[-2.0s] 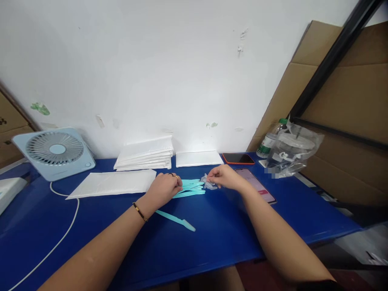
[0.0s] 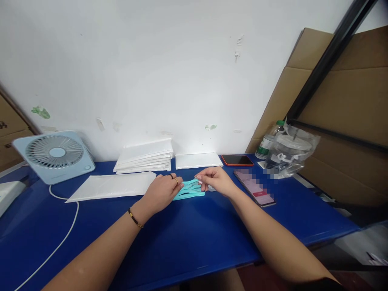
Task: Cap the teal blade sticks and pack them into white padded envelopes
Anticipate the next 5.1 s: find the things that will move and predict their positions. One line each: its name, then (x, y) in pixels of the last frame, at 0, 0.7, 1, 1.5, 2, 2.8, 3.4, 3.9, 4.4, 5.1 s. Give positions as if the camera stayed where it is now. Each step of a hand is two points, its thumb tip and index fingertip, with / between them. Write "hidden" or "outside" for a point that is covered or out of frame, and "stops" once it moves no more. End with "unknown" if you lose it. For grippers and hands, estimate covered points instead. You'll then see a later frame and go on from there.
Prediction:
teal blade stick: (185, 184) (186, 186) (194, 168) (193, 190) (187, 210) stops
clear plastic blade cap: (198, 179) (195, 184) (207, 169) (210, 184) (204, 206) stops
left hand: (183, 184)/(177, 191) (185, 185)/(179, 191) (184, 183)/(186, 172) (191, 205)/(192, 184) (181, 185)/(182, 181) (177, 182)/(177, 185) (177, 179)/(177, 183) (174, 178)/(174, 182) (178, 180)/(179, 179) (175, 185)/(173, 187)
right hand: (198, 177)/(196, 179) (196, 181)/(192, 182) (209, 171)/(208, 171) (212, 183)/(209, 182) (216, 189)/(213, 188) (204, 180)/(203, 180) (200, 179)/(199, 180) (204, 176)/(202, 177) (202, 176)/(200, 175) (205, 180)/(206, 181)

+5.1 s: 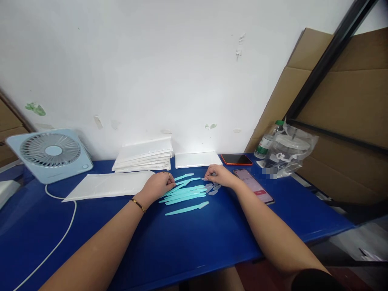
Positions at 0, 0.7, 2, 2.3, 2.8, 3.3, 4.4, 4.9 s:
left hand: (175, 184)/(172, 186) (173, 184)/(172, 187) (179, 187)/(177, 192) (179, 185)/(177, 189) (182, 182)/(182, 182) (179, 183)/(182, 179) (175, 188)/(172, 195) (177, 188)/(173, 195)
right hand: (205, 179)/(206, 180) (205, 179)/(204, 180) (210, 179)/(206, 179) (208, 180)/(205, 180) (201, 179)/(198, 179) (207, 178)/(204, 177) (207, 185)/(205, 186) (200, 187)/(198, 187)

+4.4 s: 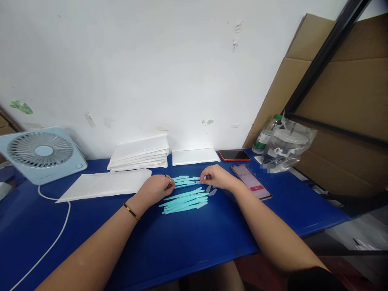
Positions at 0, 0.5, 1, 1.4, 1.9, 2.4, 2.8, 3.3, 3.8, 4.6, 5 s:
left hand: (172, 186)/(168, 193) (174, 186)/(170, 193) (178, 193)/(176, 196) (175, 189)/(175, 188) (175, 188)/(176, 190) (180, 194)/(179, 192) (174, 190)/(173, 195) (173, 190)/(171, 195) (176, 189)/(174, 194) (179, 191)/(177, 193) (182, 190)/(180, 191)
right hand: (204, 183)/(202, 183) (197, 185)/(195, 185) (209, 191)/(207, 189) (204, 185)/(203, 184) (201, 186)/(200, 184) (222, 204)/(217, 198) (210, 185)/(206, 182) (206, 189)/(204, 183) (199, 185)/(197, 188) (209, 188)/(207, 186) (197, 188)/(195, 186)

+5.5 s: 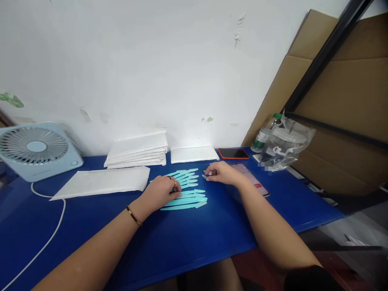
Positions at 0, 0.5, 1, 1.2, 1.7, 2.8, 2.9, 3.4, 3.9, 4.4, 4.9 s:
teal blade stick: hidden hidden (185, 198) (185, 198) (185, 198) (183, 190) (183, 189) (185, 189) hidden hidden hidden
left hand: (180, 194)/(178, 195) (181, 193)/(177, 195) (179, 186)/(177, 185) (182, 195)/(179, 196) (179, 191)/(176, 196) (179, 192)/(175, 196) (180, 191)/(176, 196) (181, 190)/(179, 192) (184, 201)/(180, 202) (184, 200)/(180, 201) (184, 218)/(179, 175)
right hand: (209, 179)/(206, 176) (208, 194)/(207, 192) (212, 167)/(209, 168) (210, 173)/(208, 173) (206, 190)/(204, 189) (212, 180)/(211, 179) (210, 187)/(208, 185) (200, 185)/(200, 183) (213, 187)/(211, 184) (201, 198)/(200, 194) (196, 208)/(184, 172)

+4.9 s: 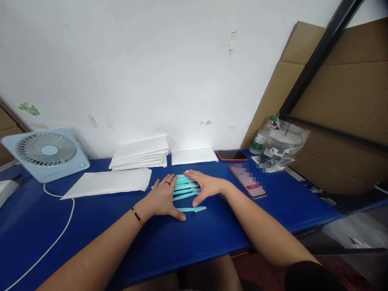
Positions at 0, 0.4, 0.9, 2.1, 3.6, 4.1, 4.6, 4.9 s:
bundle of teal blade sticks: (184, 188) (189, 216) (192, 213) (188, 197) (204, 187) (216, 194) (215, 193) (207, 200)
white padded envelope: (109, 182) (109, 182) (109, 182) (109, 182) (138, 180) (174, 209) (173, 201) (175, 202)
left hand: (183, 216)/(179, 176) (184, 214)/(186, 201) (193, 198)/(189, 188) (172, 201)/(166, 181) (148, 170)/(153, 160) (180, 230)/(184, 189) (178, 211)/(183, 188) (183, 213)/(189, 193)
right hand: (195, 206)/(184, 173) (198, 217)/(187, 203) (200, 200)/(192, 189) (199, 196)/(200, 194) (206, 192)/(207, 193) (225, 194)/(226, 196) (229, 192)/(227, 190) (214, 194)/(202, 185)

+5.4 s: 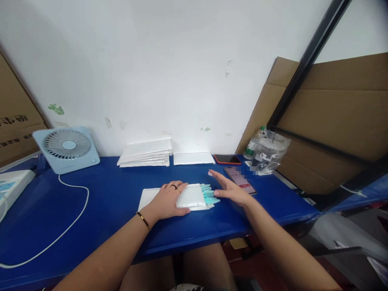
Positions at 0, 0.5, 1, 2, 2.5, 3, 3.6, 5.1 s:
white padded envelope: (176, 199) (172, 199) (172, 200) (170, 200) (181, 191) (175, 185) (174, 184) (149, 137)
white padded envelope: (193, 158) (193, 158) (193, 158) (193, 158) (193, 158) (193, 158) (193, 158) (193, 179)
left hand: (189, 212)/(189, 185) (189, 211)/(189, 185) (189, 211)/(188, 185) (188, 211)/(190, 184) (169, 195)/(191, 191) (193, 210)/(191, 209) (180, 194)/(180, 205) (185, 194)/(182, 176)
right hand: (214, 190)/(210, 171) (212, 176)/(205, 174) (211, 186)/(208, 177) (194, 212)/(201, 181) (207, 231)/(197, 205) (201, 198)/(199, 201) (193, 198)/(184, 195) (206, 165)/(206, 159)

